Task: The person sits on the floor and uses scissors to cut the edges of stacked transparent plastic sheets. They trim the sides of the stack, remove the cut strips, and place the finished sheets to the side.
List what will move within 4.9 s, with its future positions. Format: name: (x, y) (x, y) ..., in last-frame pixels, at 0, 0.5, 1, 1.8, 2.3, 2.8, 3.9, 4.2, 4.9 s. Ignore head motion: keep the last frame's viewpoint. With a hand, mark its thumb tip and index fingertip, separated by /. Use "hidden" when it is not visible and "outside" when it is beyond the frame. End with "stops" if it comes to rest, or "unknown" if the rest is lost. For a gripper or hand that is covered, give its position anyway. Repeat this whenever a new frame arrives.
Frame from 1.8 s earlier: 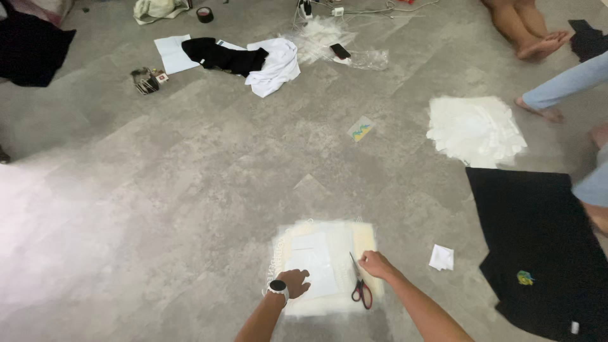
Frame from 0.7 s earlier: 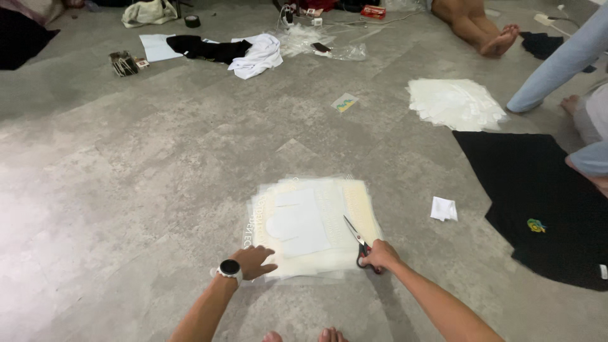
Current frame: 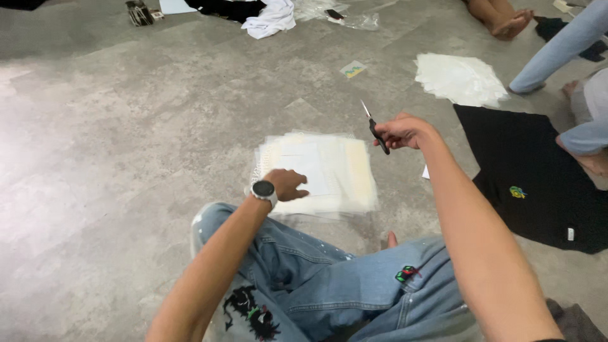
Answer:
red and black scissors: (373, 126) (354, 180) (354, 183) (376, 185) (370, 187) (364, 180) (373, 160) (363, 146) (345, 204)
transparent sheet with white print: (309, 169) (309, 169) (309, 169) (309, 169) (309, 169) (309, 169) (308, 140) (298, 132) (289, 125)
left hand: (308, 192)/(304, 182) (330, 182)/(325, 164) (327, 177)/(325, 156) (339, 226)/(327, 222) (323, 167)/(328, 151) (329, 170)/(329, 153) (324, 177)/(329, 163) (326, 172)/(340, 190) (327, 159)/(326, 160)
right hand: (371, 132)/(380, 139) (347, 179)/(351, 195) (352, 178)/(347, 198) (380, 173)/(364, 192) (366, 183)/(358, 198) (356, 178)/(353, 192) (353, 168)/(362, 169) (341, 156)/(350, 155) (337, 202)/(333, 219)

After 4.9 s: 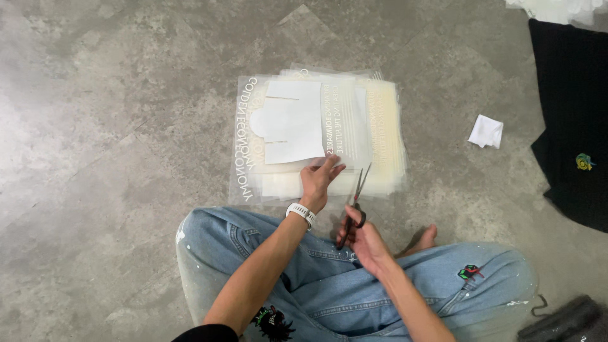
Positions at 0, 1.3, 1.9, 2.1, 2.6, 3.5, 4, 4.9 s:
red and black scissors: (354, 206) (344, 193) (346, 189) (349, 185) (348, 179) (347, 173) (348, 167) (346, 157)
left hand: (336, 156)/(335, 157) (340, 162)/(335, 162) (341, 164)/(335, 164) (340, 165)/(334, 166) (339, 164)/(333, 168) (339, 163)/(333, 172) (341, 167)/(337, 173) (341, 164)/(336, 167)
right hand: (345, 205)/(341, 222) (330, 197)/(336, 211) (334, 190)/(341, 204) (336, 183)/(344, 198) (338, 181)/(345, 195) (337, 174)/(344, 189) (340, 167)/(344, 182) (336, 158)/(342, 172)

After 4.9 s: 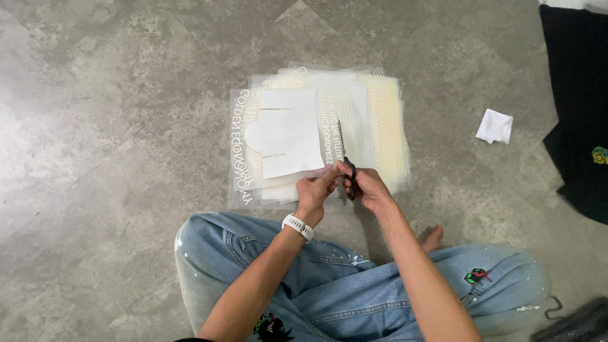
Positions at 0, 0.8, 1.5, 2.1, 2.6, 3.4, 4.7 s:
red and black scissors: (345, 160) (351, 153) (351, 144) (353, 136) (353, 127) (429, 108) (432, 163)
transparent sheet with white print: (293, 133) (295, 137) (297, 138) (299, 138) (299, 141) (353, 135) (440, 156)
left hand: (340, 167)/(336, 170) (343, 173)/(340, 178) (345, 175)/(339, 178) (348, 175)/(343, 177) (348, 175)/(343, 176) (378, 196)/(362, 186) (344, 189)/(332, 164)
right hand: (334, 161)/(341, 175) (339, 154)/(350, 168) (340, 145)/(350, 161) (338, 134)/(347, 149) (340, 126)/(350, 141) (397, 127)/(406, 132) (440, 184)/(444, 178)

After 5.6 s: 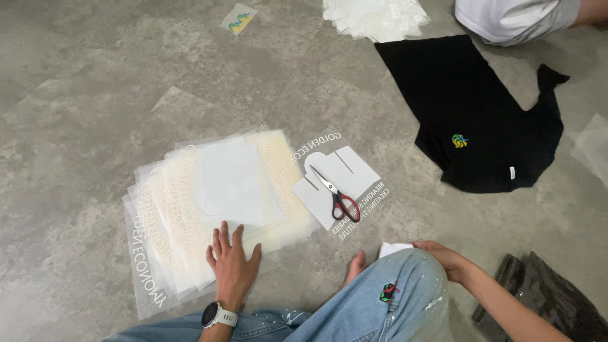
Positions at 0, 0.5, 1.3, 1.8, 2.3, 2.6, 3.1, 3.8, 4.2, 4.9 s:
red and black scissors: (335, 193) (335, 193) (335, 193) (335, 193) (335, 193) (336, 200) (300, 203) (354, 161) (403, 222) (437, 185)
transparent sheet with white print: (335, 185) (335, 185) (335, 185) (335, 185) (335, 185) (335, 185) (335, 185) (335, 185) (335, 185) (357, 171)
small folded white cloth: (394, 250) outside outside hidden hidden hidden hidden hidden hidden hidden
narrow yellowish plastic strip: hidden hidden hidden hidden hidden hidden (271, 192) (303, 178) (399, 204) (426, 223)
left hand: (259, 247)/(242, 228) (259, 250)/(242, 230) (251, 248)/(244, 232) (232, 238)/(222, 222) (235, 241)/(200, 226) (240, 243)/(213, 225) (266, 252)/(265, 235) (249, 251)/(227, 230) (315, 226)/(291, 212) (360, 220)/(353, 193)
right hand: (409, 255)/(399, 252) (514, 150)/(521, 140) (239, 301)/(251, 302) (300, 205)/(303, 200) (347, 209)/(356, 202) (339, 217)/(345, 218) (285, 217)/(297, 220) (343, 180)/(348, 177) (393, 207)/(399, 207) (404, 182)/(400, 185)

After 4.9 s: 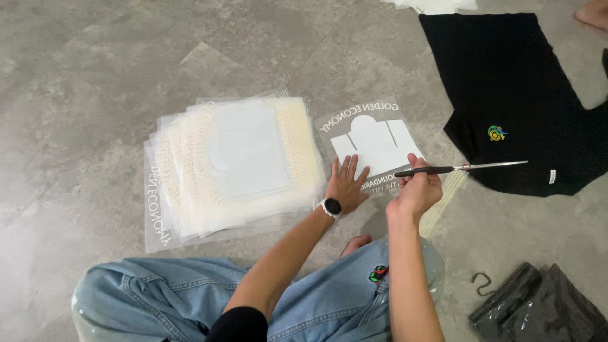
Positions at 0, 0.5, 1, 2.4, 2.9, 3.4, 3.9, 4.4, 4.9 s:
red and black scissors: (454, 168) (380, 149) (463, 144) outside outside (392, 298) (276, 212) (284, 200) (345, 170)
transparent sheet with white print: (374, 147) (375, 122) stops
left hand: (369, 198)/(368, 169) (313, 189)/(306, 151) (259, 216)/(249, 180) outside outside (240, 240)/(231, 237) (269, 209)/(264, 181) (269, 191)/(267, 181) (280, 213)/(269, 181)
right hand: (419, 161)/(415, 163) (364, 148)/(363, 158) (433, 163)/(448, 165) outside (423, 336)/(415, 310) unknown

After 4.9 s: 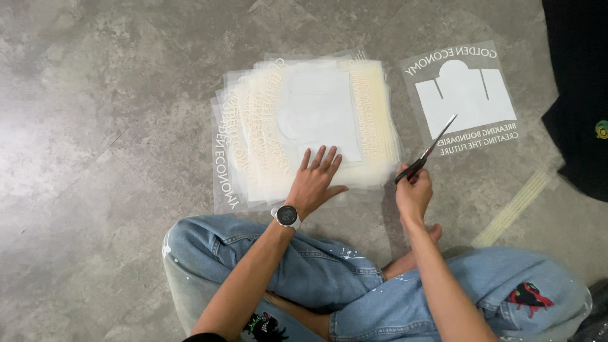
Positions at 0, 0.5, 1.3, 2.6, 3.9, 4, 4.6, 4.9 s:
red and black scissors: (425, 154) (422, 164) (417, 170) (370, 184) (345, 214) (345, 214) (345, 209) (343, 204)
transparent sheet with white print: (318, 116) (321, 110) (346, 94) (285, 121) stops
left hand: (350, 191)/(341, 156) (321, 182)/(330, 170) (318, 157)/(330, 159) (327, 173)/(326, 173) (336, 177)/(330, 174) stops
right hand: (404, 166)/(404, 174) (381, 163)/(391, 169) (383, 171)/(396, 174) (353, 188)/(355, 196) (337, 221)/(340, 238) (337, 220)/(340, 236) (333, 211)/(337, 227) (334, 207)/(338, 224)

